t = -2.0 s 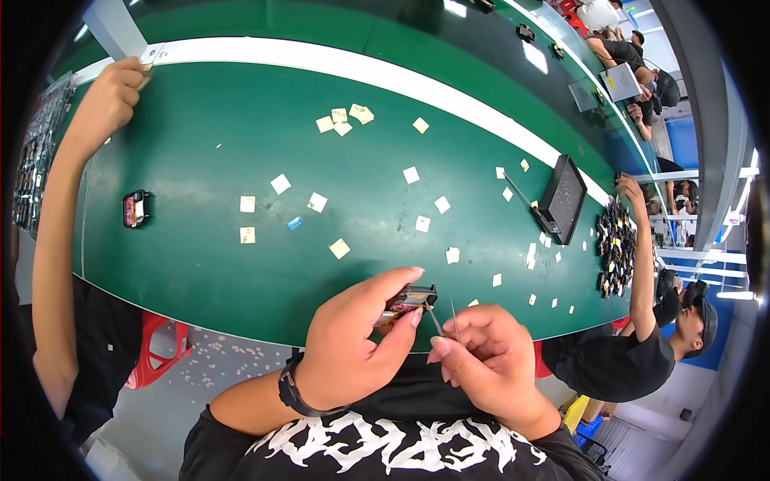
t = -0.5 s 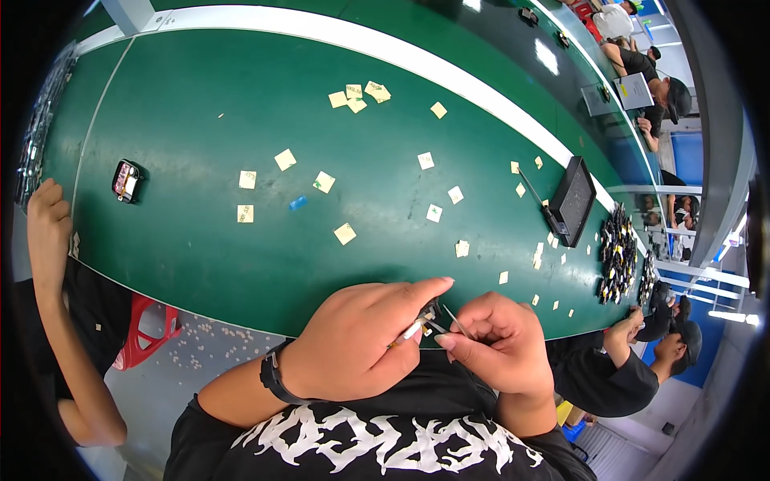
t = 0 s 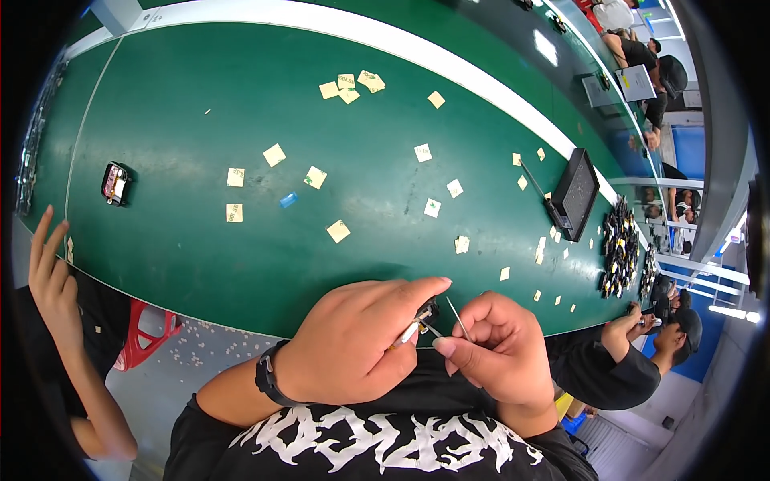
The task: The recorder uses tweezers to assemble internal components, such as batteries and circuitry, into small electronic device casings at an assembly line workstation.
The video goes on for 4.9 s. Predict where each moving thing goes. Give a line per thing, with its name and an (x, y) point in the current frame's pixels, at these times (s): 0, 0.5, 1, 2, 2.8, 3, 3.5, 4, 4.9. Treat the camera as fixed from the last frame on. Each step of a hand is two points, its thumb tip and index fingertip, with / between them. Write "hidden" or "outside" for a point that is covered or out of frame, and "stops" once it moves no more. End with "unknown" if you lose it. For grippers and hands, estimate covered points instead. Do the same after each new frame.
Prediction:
metal tweezers: (452, 329) (487, 342) (479, 324) (454, 313) (472, 271) (463, 264) (502, 265) (529, 265) (520, 274)
black device casing with battery: (421, 315) (413, 320) (428, 316) (428, 298) (438, 293) (440, 292) (447, 288) (369, 280) (145, 171)
left hand: (409, 328)/(445, 279) (403, 338)/(441, 285) (414, 329)/(440, 280) (397, 309)/(438, 271) (336, 152)/(336, 142) (296, 152)/(288, 146) (441, 315)/(448, 287) (363, 293)/(383, 249) (148, 166)/(136, 153)
right hand: (439, 346)/(458, 337) (449, 359)/(472, 334) (436, 336)/(446, 311) (427, 322)/(437, 307) (421, 314)/(448, 281) (426, 305)/(449, 278) (486, 260)/(483, 264) (522, 276)/(525, 270) (594, 282)/(619, 278)

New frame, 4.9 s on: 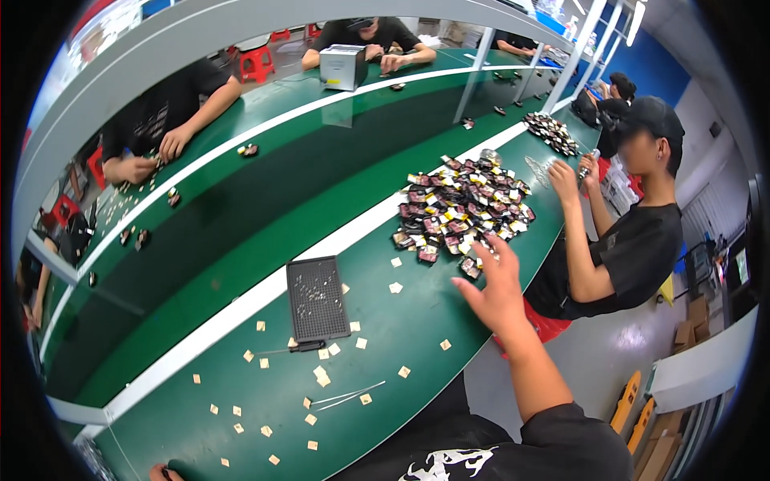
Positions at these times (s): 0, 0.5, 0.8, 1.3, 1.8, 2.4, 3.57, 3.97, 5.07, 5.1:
handful of black device casings: (436, 240) (436, 240) (436, 240) (450, 214) (460, 214) (463, 211) (398, 182) (119, 334) (119, 423) (120, 425)
left hand: (170, 470)/(163, 467) (306, 399)/(274, 325) (452, 227)/(420, 196) (444, 214)/(424, 200) (458, 213)/(445, 208) (462, 209)/(452, 212) (404, 184)/(381, 178) (115, 349)/(111, 344) (108, 440)/(115, 440) (108, 442)/(115, 442)
right hand: (460, 282)/(477, 246) (463, 289)/(484, 234) (453, 278)/(470, 224) (453, 254)/(459, 214) (452, 259)/(456, 215) (460, 251)/(459, 216) (407, 219)/(400, 190) (152, 367)/(128, 350) (148, 466)/(124, 452) (151, 469)/(125, 454)

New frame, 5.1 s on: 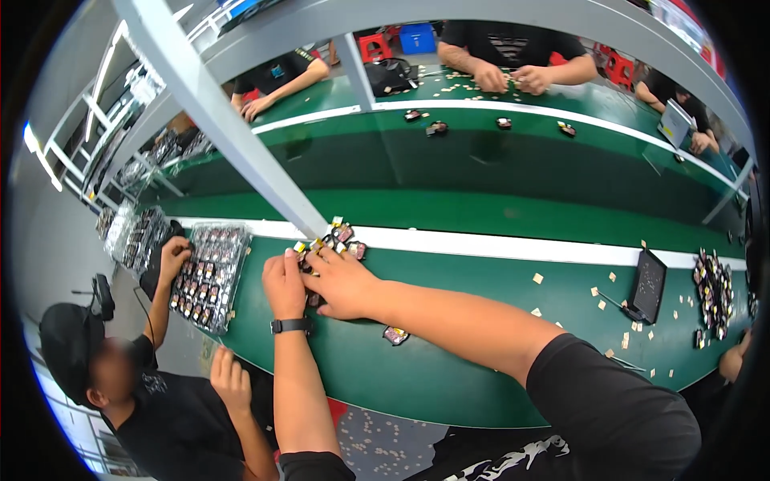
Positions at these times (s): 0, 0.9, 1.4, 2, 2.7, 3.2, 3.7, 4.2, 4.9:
handful of black device casings: hidden (689, 291) (689, 291) (694, 296) (714, 282) (711, 272) (721, 242) (586, 160) (320, 280)
left hand: (290, 253)/(294, 258) (648, 316)/(664, 272) (704, 280)/(704, 261) (710, 285)/(708, 284) (716, 276)/(709, 284) (713, 270)/(706, 276) (721, 247)/(715, 251) (595, 185)/(588, 181) (296, 290)/(306, 281)
right hand: (323, 310)/(303, 276) (681, 350)/(713, 328) (682, 312)/(708, 294) (689, 300)/(716, 283) (698, 289)/(717, 274) (694, 284)/(710, 269) (705, 258)/(723, 237) (578, 201)/(594, 170) (327, 309)/(295, 285)

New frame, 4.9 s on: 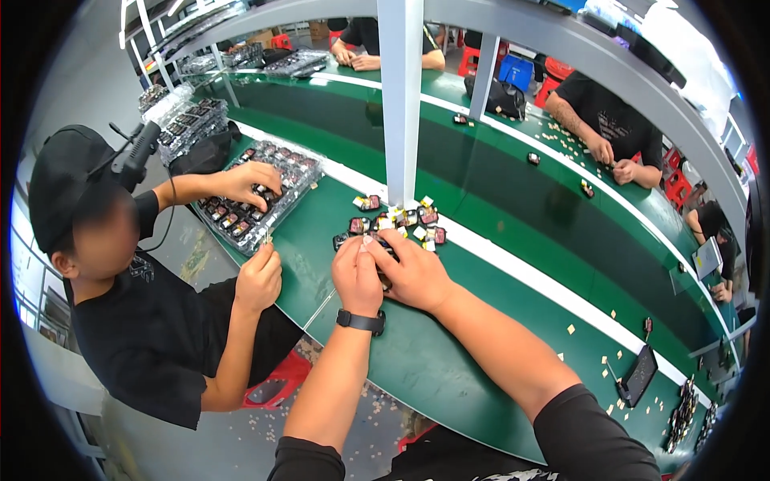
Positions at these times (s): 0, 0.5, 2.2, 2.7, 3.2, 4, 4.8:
metal tweezers: (596, 434) (596, 434) (596, 434) (596, 434) (596, 434) (588, 429) (567, 435)
black device casing with battery: hidden hidden (671, 422) (669, 426) (600, 444) (569, 409) (575, 410)
left hand: (365, 248)/(375, 244) (367, 243)/(374, 240) (305, 214)/(310, 200) (632, 452)/(640, 440) (597, 440)/(612, 401) (561, 416)/(565, 398) (549, 426)/(574, 398)
right hand: (378, 280)/(366, 242) (380, 283)/(374, 238) (655, 440)/(664, 437) (663, 432)/(666, 428) (589, 467)/(594, 458) (585, 433)/(590, 421) (568, 434)/(571, 432)

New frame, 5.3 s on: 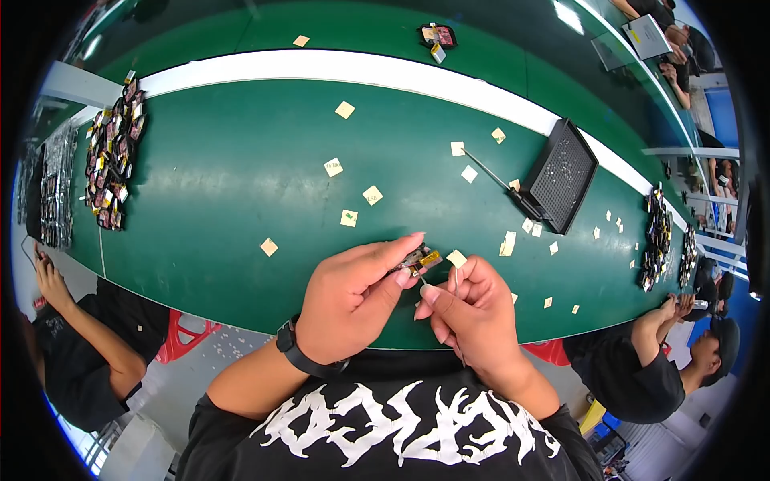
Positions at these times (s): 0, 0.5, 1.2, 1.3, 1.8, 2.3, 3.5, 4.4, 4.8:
metal tweezers: (445, 301) (443, 286) (455, 287) (452, 288) (448, 271) (462, 261) hidden hidden (487, 283)
black device casing with battery: (415, 262) (408, 263) (412, 269) (410, 270) (411, 263) (410, 267) (118, 268) (90, 240) (90, 240)
black device casing with battery: (438, 37) (438, 37) (438, 37) (438, 37) (438, 37) (438, 37) (393, 28) (369, 219) (395, 261)
left hand: (398, 277)/(419, 235) (395, 267)/(409, 232) (398, 274)/(416, 240) (398, 274)/(417, 243) (396, 270)/(415, 241) (397, 276)/(416, 242) (125, 266)/(111, 255) (249, 240)/(276, 198) (404, 275)/(413, 252)
right hand: (428, 290)/(447, 291) (434, 287)/(452, 286) (436, 292)/(429, 267) (436, 295)/(427, 269) (426, 278)/(425, 267) (422, 267)/(427, 264) (343, 41)/(381, 28) (346, 276)/(331, 208) (483, 295)/(470, 277)

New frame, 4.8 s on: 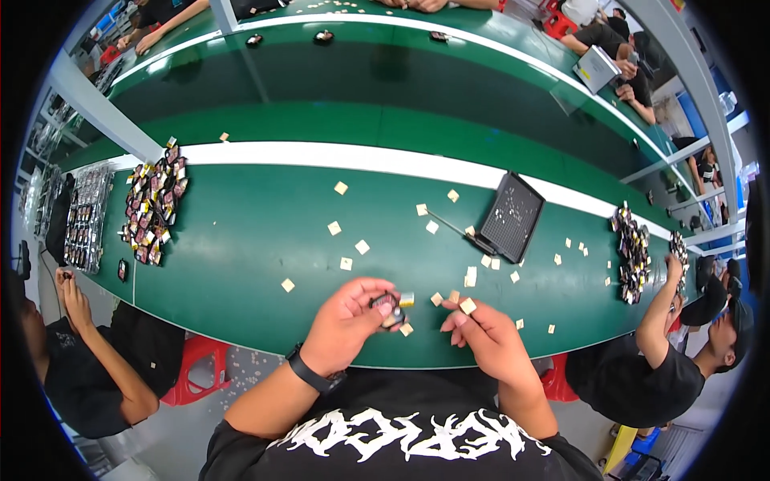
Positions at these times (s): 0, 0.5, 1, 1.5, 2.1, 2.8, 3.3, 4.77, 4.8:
metal tweezers: (457, 310) (446, 312) (435, 319) (430, 319) (451, 295) (433, 305) (424, 303) (589, 292) (593, 288)
black device casing with battery: (387, 309) (419, 297) (436, 296) (427, 297) (414, 323) (401, 315) (395, 311) (407, 306) (404, 304)
left hand: (388, 307)/(396, 291) (400, 298)/(392, 283) (409, 298)/(401, 286) (405, 291)/(401, 284) (415, 318)/(418, 300) (400, 313)/(398, 301) (397, 314)/(400, 301) (374, 304)/(369, 284) (372, 302)/(367, 283)
right hand: (454, 319)/(444, 308) (445, 311)/(441, 321) (427, 317)/(426, 319) (426, 322)/(426, 321) (433, 303)/(436, 294) (418, 319)/(423, 321) (412, 313)/(415, 313) (588, 293)/(589, 301) (590, 289)/(593, 295)

